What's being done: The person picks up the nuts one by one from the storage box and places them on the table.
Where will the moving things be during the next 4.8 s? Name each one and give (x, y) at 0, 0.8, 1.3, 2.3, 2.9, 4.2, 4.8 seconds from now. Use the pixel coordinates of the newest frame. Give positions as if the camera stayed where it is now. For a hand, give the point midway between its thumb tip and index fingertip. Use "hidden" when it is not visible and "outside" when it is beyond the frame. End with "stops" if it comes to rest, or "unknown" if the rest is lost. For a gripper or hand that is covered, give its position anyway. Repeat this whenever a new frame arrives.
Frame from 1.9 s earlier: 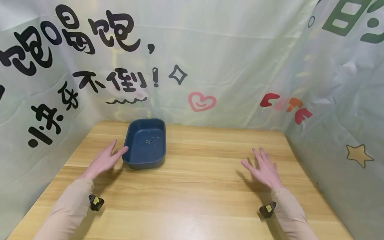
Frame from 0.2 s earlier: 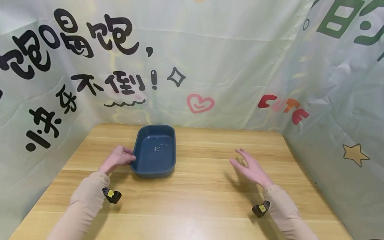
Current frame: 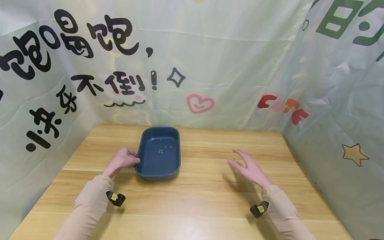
blue plastic storage box: (158, 153) (172, 163) (175, 166) stops
left hand: (141, 161) (154, 170) (157, 173) stops
right hand: (235, 156) (221, 158) (208, 157) (192, 154) (190, 152) (186, 152) (185, 153)

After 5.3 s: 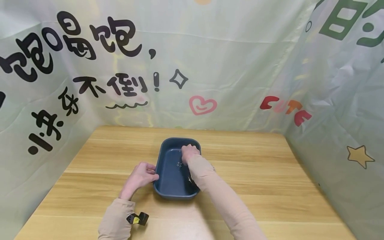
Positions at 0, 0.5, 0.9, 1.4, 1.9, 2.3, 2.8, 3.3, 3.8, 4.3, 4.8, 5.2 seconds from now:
small metal nut: hidden hidden (184, 158) (187, 153) (195, 149) (203, 152) (208, 157) (208, 166) stops
right hand: (188, 159) (189, 159) (188, 158) (189, 153) (198, 149) (206, 152) (211, 158) (212, 166) stops

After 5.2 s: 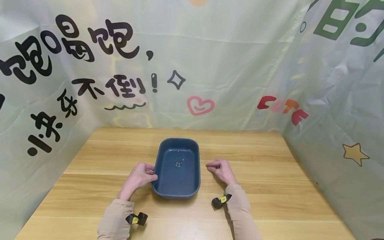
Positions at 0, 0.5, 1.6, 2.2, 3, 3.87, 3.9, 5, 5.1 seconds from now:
right hand: (210, 168) (211, 161) (198, 149) (186, 152) (183, 158) (185, 165) (185, 165) (181, 165) (182, 164)

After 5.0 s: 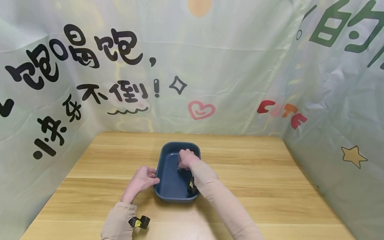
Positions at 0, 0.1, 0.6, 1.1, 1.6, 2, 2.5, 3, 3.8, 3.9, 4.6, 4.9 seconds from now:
small metal nut: (181, 167) (181, 167) (180, 163) (184, 159) (195, 157) (204, 158) (212, 165) (212, 169) stops
right hand: (183, 168) (183, 167) (184, 163) (186, 160) (199, 158) (210, 158) (216, 165) (215, 170) stops

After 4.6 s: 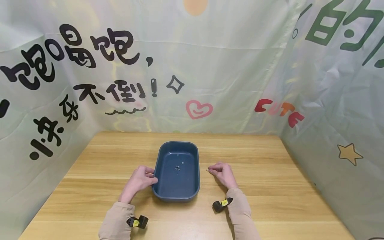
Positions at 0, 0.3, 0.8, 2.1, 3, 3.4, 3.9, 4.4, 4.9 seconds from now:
right hand: (211, 171) (212, 171) (212, 171) (219, 158) (199, 147) (187, 157) (186, 160) stops

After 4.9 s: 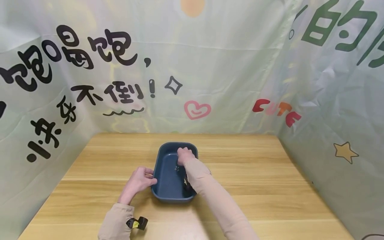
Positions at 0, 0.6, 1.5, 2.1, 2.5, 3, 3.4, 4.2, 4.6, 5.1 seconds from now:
small metal nut: hidden (179, 165) (178, 159) (182, 157) (186, 154) (197, 154) (200, 154) (210, 164) (210, 169) (211, 170)
right hand: (182, 160) (181, 162) (182, 159) (185, 158) (189, 155) (200, 153) (204, 154) (214, 164) (214, 170) (213, 171)

